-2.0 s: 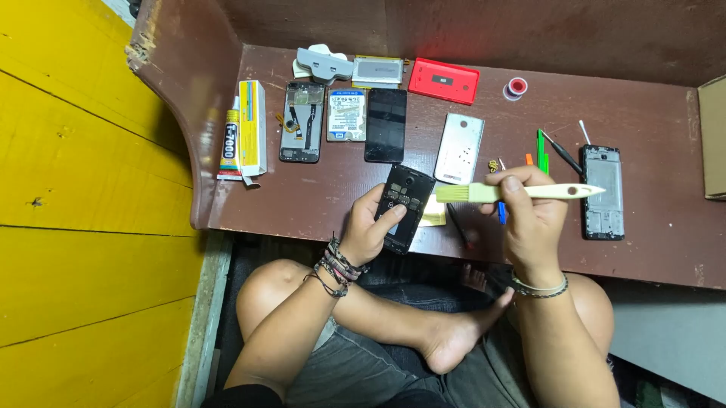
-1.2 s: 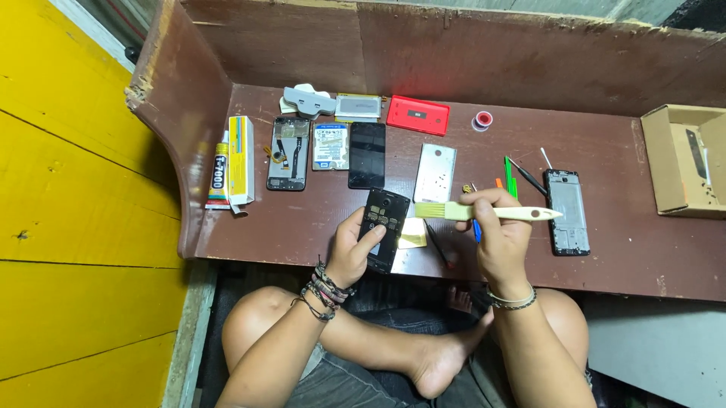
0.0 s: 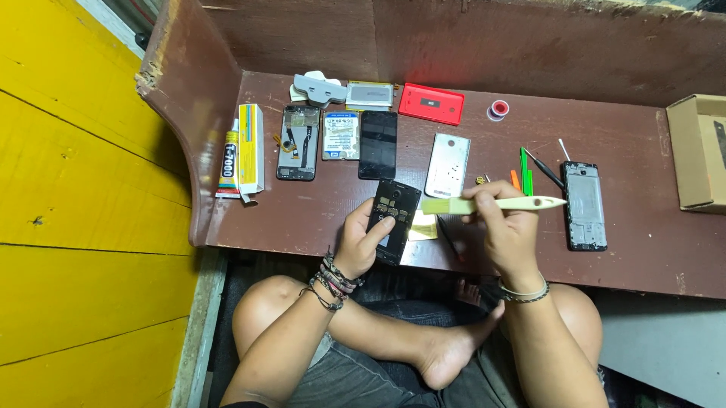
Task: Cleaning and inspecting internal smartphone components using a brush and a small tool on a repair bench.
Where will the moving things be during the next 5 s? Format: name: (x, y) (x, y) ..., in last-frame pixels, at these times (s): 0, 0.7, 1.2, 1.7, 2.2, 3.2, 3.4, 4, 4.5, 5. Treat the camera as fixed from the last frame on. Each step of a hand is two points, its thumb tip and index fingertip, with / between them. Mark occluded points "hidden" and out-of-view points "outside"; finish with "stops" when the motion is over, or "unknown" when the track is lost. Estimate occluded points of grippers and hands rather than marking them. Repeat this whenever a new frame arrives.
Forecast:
black smartphone with back cover removed: (392, 221) (395, 222) (396, 223) (395, 222) (401, 223) (377, 210) (378, 213) (381, 211) (382, 213) (387, 216)
pale green brush: (493, 205) (500, 210) (500, 207) (498, 211) (468, 217) (501, 193) (543, 186) (470, 199) stops
small black screwdriver with red cap: (447, 239) (447, 239) (447, 239) (447, 239) (447, 239) (447, 239) (447, 239) (447, 239) (447, 239) (457, 223)
left hand: (389, 220)/(397, 204) (392, 222)/(400, 209) (394, 223)/(401, 214) (394, 221)/(400, 215) (399, 224)/(402, 221) (369, 206)/(375, 186) (367, 203)/(383, 188) (366, 202)/(382, 184) (371, 209)/(383, 190) (376, 211)/(388, 193)
right hand: (480, 193)/(467, 196) (487, 197)/(472, 199) (489, 193)/(472, 197) (487, 199)/(469, 200) (450, 208)/(443, 199) (486, 185)/(478, 176) (528, 180)/(527, 184) (509, 199)/(513, 187) (471, 226)/(478, 221) (458, 233)/(460, 232)

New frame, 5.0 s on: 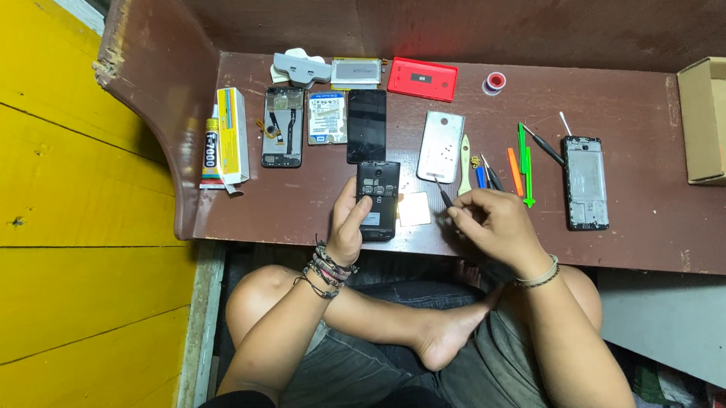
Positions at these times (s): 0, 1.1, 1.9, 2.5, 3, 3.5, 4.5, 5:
small black screwdriver with red cap: (450, 206) (441, 208) (437, 219) (433, 223) (441, 218) (439, 213) stops
left hand: (364, 196)/(378, 175) (373, 196)/(381, 193) (372, 193)/(380, 195) (369, 199)/(377, 191) (382, 206)/(383, 195) (376, 201)/(379, 185) (363, 192)/(371, 171) (360, 195)/(379, 177)
right hand: (454, 214)/(456, 213) (445, 213)/(447, 212) (436, 220)/(437, 219) (434, 225)/(435, 226) (441, 216)/(436, 221) (432, 216)/(432, 211) stops

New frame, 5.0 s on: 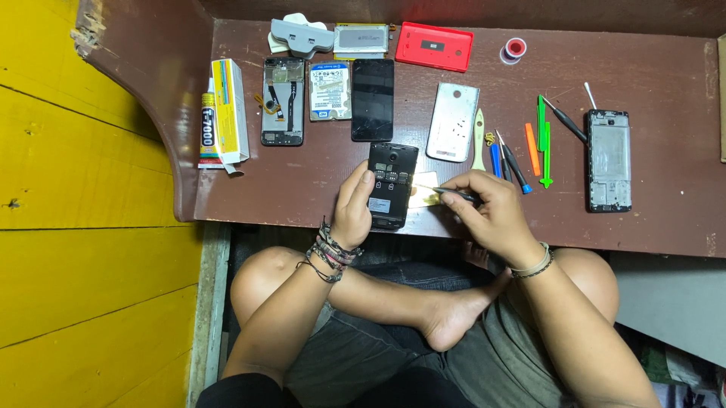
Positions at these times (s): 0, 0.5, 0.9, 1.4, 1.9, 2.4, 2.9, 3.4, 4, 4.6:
black smartphone with back cover removed: (390, 186) (389, 185) (386, 185) (390, 189) (397, 191) (400, 193) (400, 196) (401, 205) (400, 198) (401, 197)
small black screwdriver with red cap: (450, 193) (448, 196) (441, 197) (454, 202) (466, 186) (465, 181) (462, 182) (487, 194) (464, 186) (454, 187)
left hand: (370, 173)/(390, 154) (368, 170)/(389, 156) (367, 168)/(387, 155) (365, 173)/(382, 156) (373, 172)/(400, 161) (376, 177)/(403, 167) (383, 185)/(408, 167) (384, 187)/(417, 178) (381, 183)/(412, 170) (391, 188)/(415, 165)
right hand: (442, 197)/(443, 192) (441, 197)/(440, 187) (438, 197)/(437, 187) (445, 199)/(446, 192) (461, 185)/(460, 173) (462, 182)/(459, 172) (462, 186)/(459, 176) (473, 196)/(471, 192) (459, 185)/(456, 174) (453, 188)/(452, 180)

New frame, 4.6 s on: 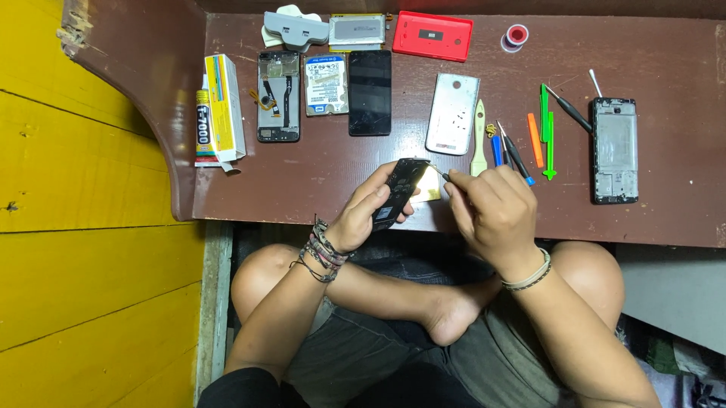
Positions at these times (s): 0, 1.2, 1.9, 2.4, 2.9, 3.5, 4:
small black screwdriver with red cap: (451, 181) (474, 188) (470, 182) (445, 180) (471, 185) (477, 182) (446, 185)
left hand: (387, 184)/(412, 159) (385, 186)/(417, 178) (380, 180)/(415, 168) (380, 182)/(408, 156) (380, 190)/(413, 174) (375, 185)/(411, 170) (379, 185)/(412, 161)
right hand: (451, 182)/(449, 174) (469, 186)/(466, 183) (464, 185)/(461, 177) (443, 180)/(443, 170) (463, 187)/(460, 184) (464, 186)/(463, 177) (444, 188)/(440, 174)

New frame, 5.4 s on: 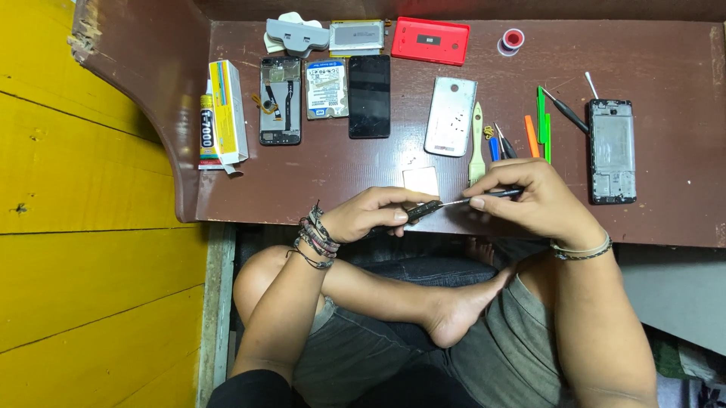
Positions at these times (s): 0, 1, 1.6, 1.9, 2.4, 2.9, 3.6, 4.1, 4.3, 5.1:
black smartphone with back cover removed: (404, 218) (402, 202) (401, 214) (398, 220) (395, 190) (401, 192) (393, 188) (374, 167) (377, 166) (384, 168)
small black screwdriver with red cap: (488, 196) (453, 181) (485, 186) (484, 193) (448, 184) (444, 192) (444, 189) (440, 201) (436, 198) (435, 195)
left hand: (402, 216)/(428, 201) (406, 204)/(416, 162) (409, 213)/(426, 187) (406, 218)/(426, 195) (398, 192)/(396, 140) (408, 205)/(399, 143) (403, 194)/(389, 136) (373, 167)/(340, 133) (375, 167)/(346, 142) (377, 171)/(354, 146)
right hand: (472, 205)/(467, 200) (449, 182)/(448, 172) (470, 190)/(466, 187) (470, 199)/(465, 194) (442, 188)/(439, 174) (437, 192)/(432, 181) (440, 188)/(435, 177) (433, 196)/(428, 185) stops

